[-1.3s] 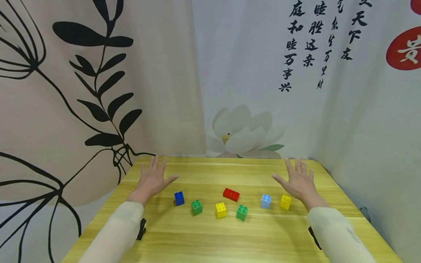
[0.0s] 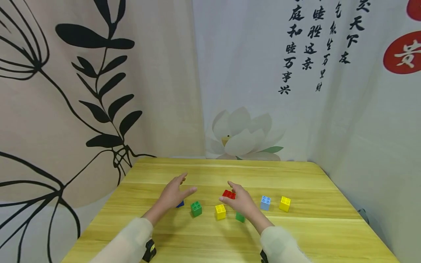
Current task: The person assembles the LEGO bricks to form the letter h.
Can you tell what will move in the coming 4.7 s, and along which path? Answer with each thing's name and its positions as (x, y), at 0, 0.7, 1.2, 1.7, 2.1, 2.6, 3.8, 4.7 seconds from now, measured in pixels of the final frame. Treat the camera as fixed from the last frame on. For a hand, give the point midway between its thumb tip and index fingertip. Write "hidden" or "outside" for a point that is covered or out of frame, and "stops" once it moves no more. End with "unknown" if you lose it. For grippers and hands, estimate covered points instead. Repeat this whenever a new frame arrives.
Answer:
yellow square LEGO brick: (220, 212) (220, 212) (220, 212) (220, 212) (221, 211) (220, 202) (203, 200) (201, 202)
left hand: (188, 180) (192, 202) (191, 207) (192, 208) (193, 209) (195, 208) stops
right hand: (220, 190) (218, 204) (218, 207) (218, 209) (218, 209) (218, 200) (200, 198) (197, 203)

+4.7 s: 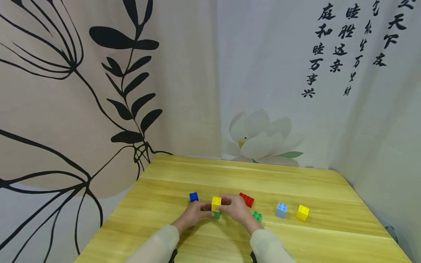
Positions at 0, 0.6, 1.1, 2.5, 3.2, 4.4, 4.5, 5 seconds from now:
left hand: (212, 210) (212, 209) (212, 209) (211, 210) (206, 199) (228, 168) (233, 171) (246, 198)
right hand: (212, 204) (212, 204) (212, 204) (215, 208) (226, 200) (273, 188) (276, 190) (277, 198)

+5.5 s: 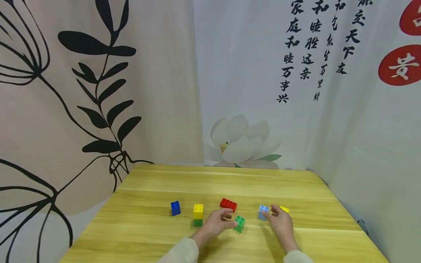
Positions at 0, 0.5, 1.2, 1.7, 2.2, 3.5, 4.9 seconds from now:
light blue square LEGO brick: (263, 212) (263, 212) (264, 211) (262, 212) (262, 213) (252, 206) (242, 212)
right hand: (263, 208) (262, 210) (261, 209) (261, 210) (260, 211) (249, 203) (238, 209)

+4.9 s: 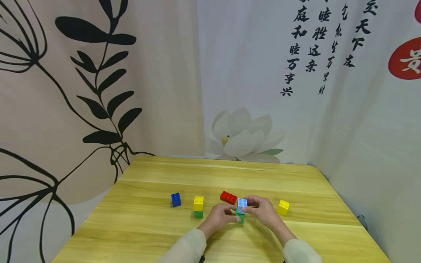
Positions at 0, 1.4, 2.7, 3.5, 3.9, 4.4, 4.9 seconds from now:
right hand: (238, 204) (237, 207) (237, 209) (239, 211) (239, 211) (241, 211) (245, 211)

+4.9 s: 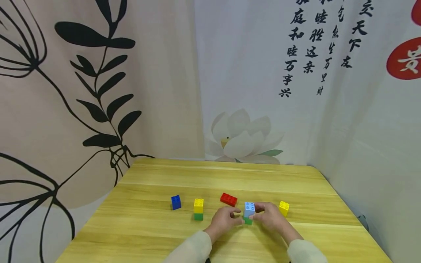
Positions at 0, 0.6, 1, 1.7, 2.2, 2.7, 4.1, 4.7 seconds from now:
left hand: (239, 216) (236, 206) (227, 189) (205, 177) (195, 181) (191, 191) (192, 204) (192, 205)
right hand: (245, 212) (247, 210) (248, 203) (246, 190) (232, 181) (217, 188) (223, 197) (223, 200)

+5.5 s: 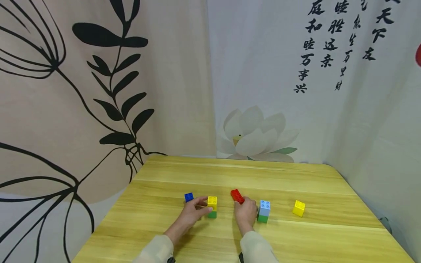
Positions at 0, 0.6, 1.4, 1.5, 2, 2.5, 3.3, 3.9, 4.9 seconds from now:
green square LEGO brick: (212, 215) (212, 215) (214, 215) (214, 215) (214, 214) (220, 213) (231, 215) (240, 216) (247, 216)
yellow square LEGO brick: (212, 203) (212, 203) (214, 203) (214, 204) (215, 203) (220, 202) (232, 204) (242, 205) (248, 205)
long red LEGO brick: (237, 197) (237, 197) (229, 185) (230, 183) (239, 175) (254, 174) (261, 181) (262, 189) (259, 195)
left hand: (206, 202) (206, 200) (209, 200) (209, 200) (210, 200) (214, 200) (227, 201) (237, 202) (243, 203)
right hand: (235, 200) (235, 200) (228, 189) (228, 185) (238, 178) (256, 175) (262, 183) (263, 190) (259, 195)

